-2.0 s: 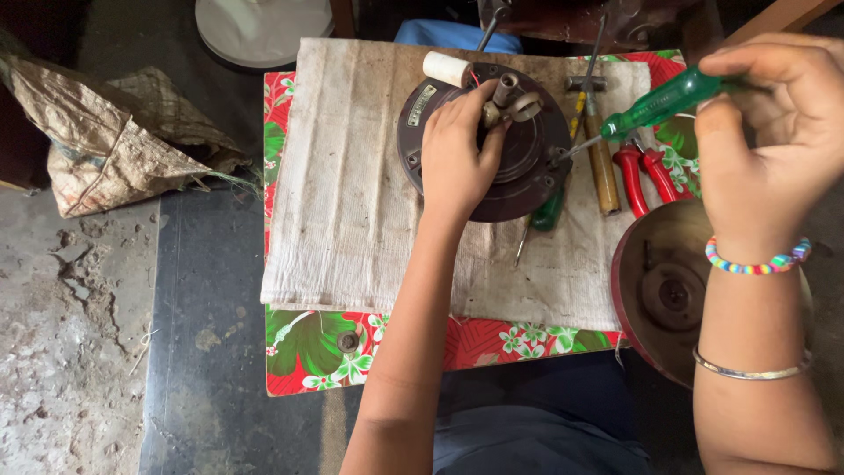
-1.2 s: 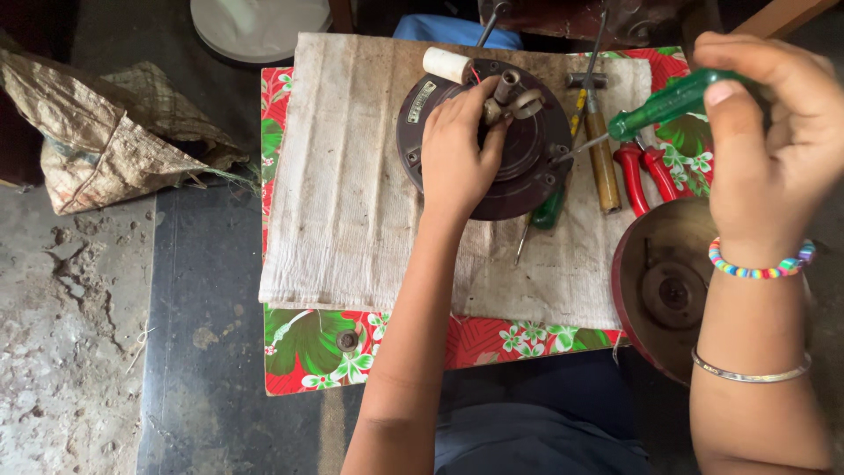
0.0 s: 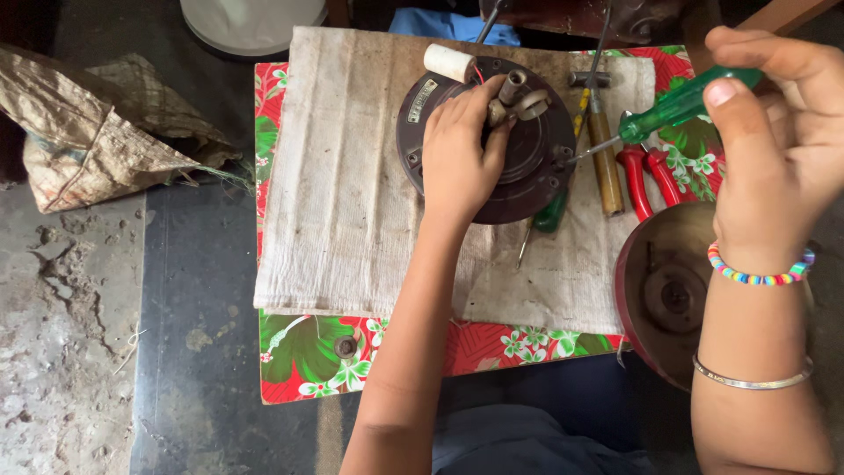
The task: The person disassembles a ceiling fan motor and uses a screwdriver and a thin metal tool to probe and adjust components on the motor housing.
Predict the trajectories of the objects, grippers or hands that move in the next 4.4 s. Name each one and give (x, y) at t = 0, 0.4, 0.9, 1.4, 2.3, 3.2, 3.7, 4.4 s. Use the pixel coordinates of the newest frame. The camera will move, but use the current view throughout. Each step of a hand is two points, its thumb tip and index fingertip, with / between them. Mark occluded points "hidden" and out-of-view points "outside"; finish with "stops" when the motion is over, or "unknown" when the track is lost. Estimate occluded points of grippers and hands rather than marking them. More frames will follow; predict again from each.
large green-handled screwdriver: (662, 113) (662, 112) (663, 118) (665, 122) (663, 114) (658, 109) (655, 110) (660, 130)
right hand: (715, 88)/(739, 55) (732, 93)/(738, 73) (729, 107)/(746, 74) (719, 91)/(734, 73) (729, 79)/(740, 63) (732, 92)/(746, 66) (744, 92)/(742, 77) (755, 79)/(751, 41)

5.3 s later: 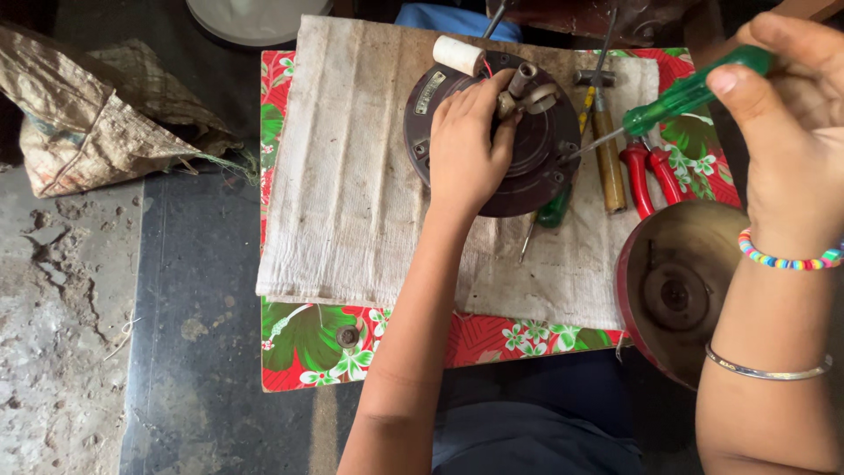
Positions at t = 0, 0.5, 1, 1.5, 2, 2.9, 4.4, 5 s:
right hand: (723, 80)/(761, 40) (726, 86)/(755, 46) (716, 91)/(748, 58) (732, 92)/(747, 64) (722, 108)/(742, 81) (722, 87)/(751, 53) (731, 85)/(750, 72) (744, 105)/(744, 92)

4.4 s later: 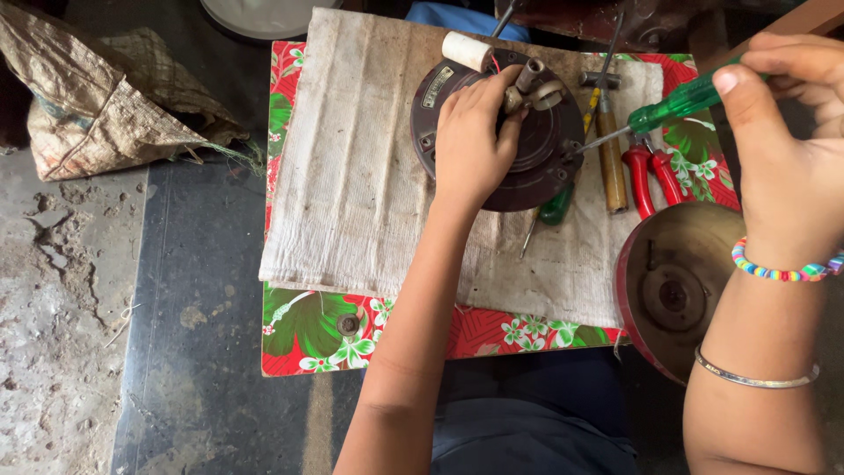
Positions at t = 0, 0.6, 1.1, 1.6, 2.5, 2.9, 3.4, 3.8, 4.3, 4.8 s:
large green-handled screwdriver: (673, 107) (670, 107) (673, 134) (677, 116) (670, 113) (670, 115) (672, 115) (678, 115) (678, 119) (677, 126)
right hand: (736, 89)/(755, 76) (749, 109)/(749, 96) (759, 79)/(723, 69) (742, 92)/(754, 62) (729, 115)/(747, 98) (729, 112)/(752, 91) (743, 104)/(752, 89) (761, 119)/(757, 102) (750, 116)/(762, 90) (745, 117)/(754, 106)

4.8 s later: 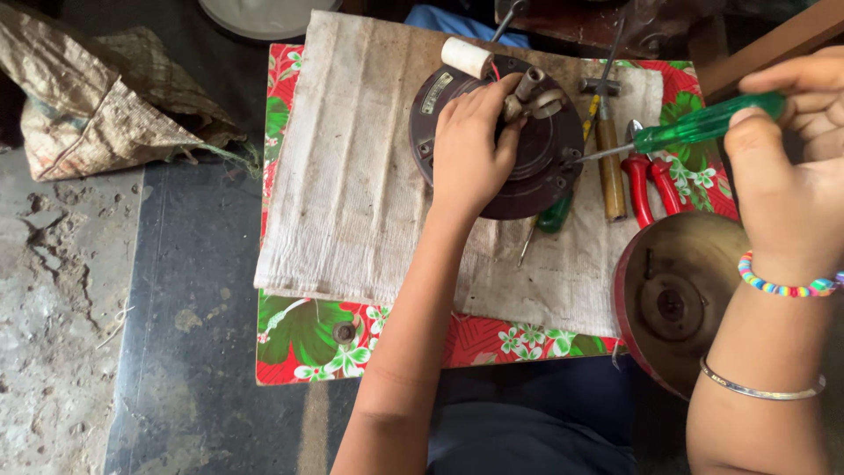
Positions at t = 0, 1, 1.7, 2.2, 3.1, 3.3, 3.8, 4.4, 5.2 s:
left hand: (517, 123)/(515, 76) (519, 122)/(515, 76) (518, 124)/(516, 76) (519, 122)/(515, 73) (518, 122)/(514, 76) (518, 123)/(516, 77) (518, 123)/(515, 74) (420, 121)/(386, 56) (370, 114)/(371, 80)
right hand: (749, 124)/(758, 113) (754, 125)/(756, 88) (723, 130)/(732, 106) (752, 125)/(746, 108) (759, 135)/(760, 108) (757, 128)/(774, 97) (759, 144)/(774, 116) (763, 130)/(751, 115) (714, 118)/(783, 55)

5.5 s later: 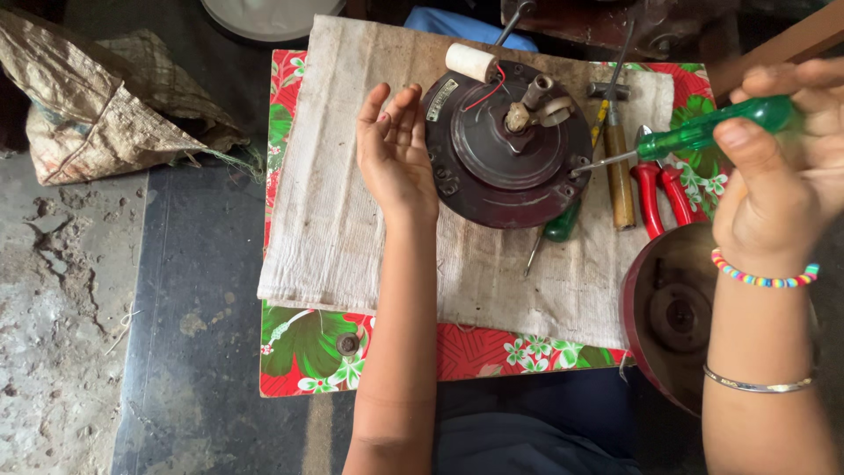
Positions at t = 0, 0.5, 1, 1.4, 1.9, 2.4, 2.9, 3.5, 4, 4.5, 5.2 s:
large green-handled screwdriver: (682, 139) (703, 133) (689, 125) (687, 143) (696, 139) (694, 147) (691, 147) (688, 139) stops
left hand: (379, 118)/(380, 88) (443, 109)/(443, 82) (501, 135)/(496, 95) (501, 135)/(496, 97) (505, 134)/(497, 100) (504, 134)/(496, 99) (505, 133)/(499, 102) (507, 134)/(500, 104) (507, 135)/(499, 103) stops
right hand: (728, 135)/(798, 86) (760, 126)/(815, 81) (756, 135)/(790, 100) (756, 139)/(785, 121) (783, 142)/(775, 124) (772, 133)/(798, 117) (772, 153)/(802, 131) (755, 138)/(781, 119) (791, 131)/(793, 86) (775, 150)/(779, 120) (786, 140)/(771, 120)

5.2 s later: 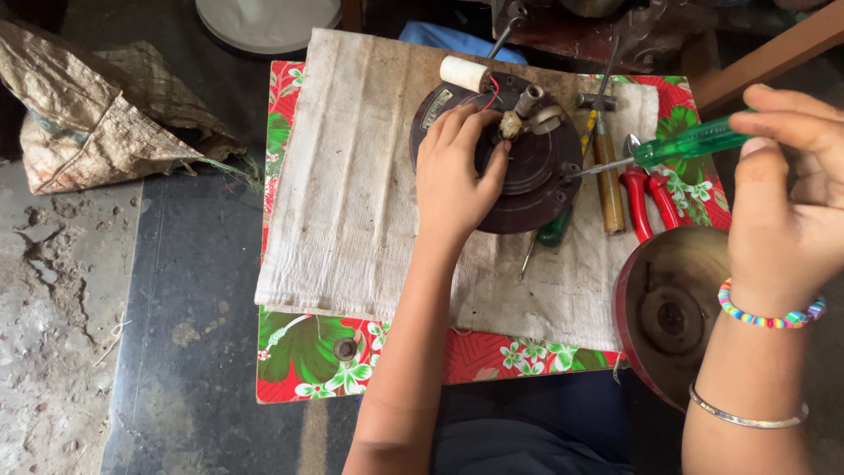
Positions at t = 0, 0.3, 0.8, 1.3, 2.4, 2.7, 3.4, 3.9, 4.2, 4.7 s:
right hand: (763, 148)/(749, 130) (761, 144)/(749, 131) (751, 154)/(757, 131) (746, 148)/(752, 142) (736, 140)/(754, 118) (738, 150)/(763, 120) (720, 162)/(749, 136) (757, 165)/(760, 128) (753, 140)/(742, 105) (742, 152)/(716, 116)

